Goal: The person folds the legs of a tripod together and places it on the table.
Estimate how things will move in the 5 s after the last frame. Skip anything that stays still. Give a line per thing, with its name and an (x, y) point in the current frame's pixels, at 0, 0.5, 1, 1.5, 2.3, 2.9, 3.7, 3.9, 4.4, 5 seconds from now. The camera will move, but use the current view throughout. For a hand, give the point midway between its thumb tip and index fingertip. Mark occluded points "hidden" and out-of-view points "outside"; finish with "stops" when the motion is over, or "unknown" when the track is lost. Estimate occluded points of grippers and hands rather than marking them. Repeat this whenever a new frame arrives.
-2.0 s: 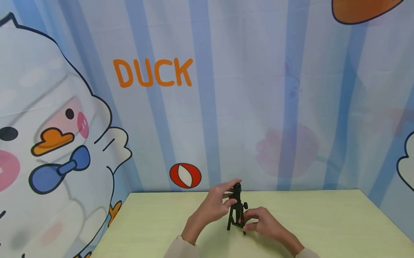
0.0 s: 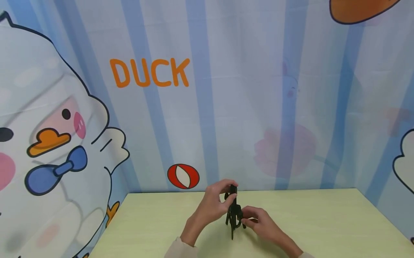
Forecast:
right hand: (235, 210) (235, 214) (235, 217) (234, 220) (233, 220) (232, 221) (237, 216) (237, 211) (234, 217) (233, 221)

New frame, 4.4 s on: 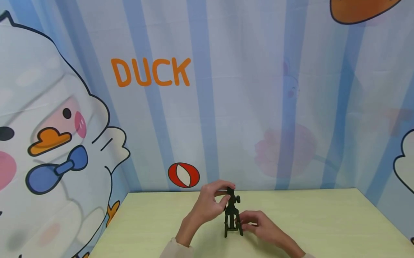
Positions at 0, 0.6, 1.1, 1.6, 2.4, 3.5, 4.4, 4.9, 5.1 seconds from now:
left hand: (231, 188) (233, 190) (233, 188) (231, 188) (233, 189) (231, 191) (209, 200) (208, 208) (209, 211)
right hand: (235, 216) (234, 221) (233, 221) (236, 214) (235, 218) (229, 221) (240, 213) (245, 208) (245, 210)

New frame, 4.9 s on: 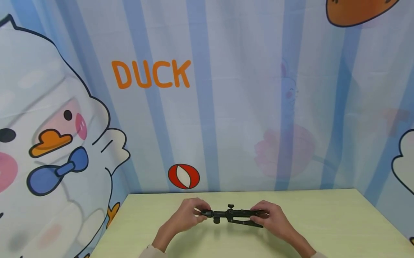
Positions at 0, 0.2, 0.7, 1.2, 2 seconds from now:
small black tripod: (232, 214) (232, 217) (234, 222) stops
left hand: (208, 209) (209, 212) (212, 216) stops

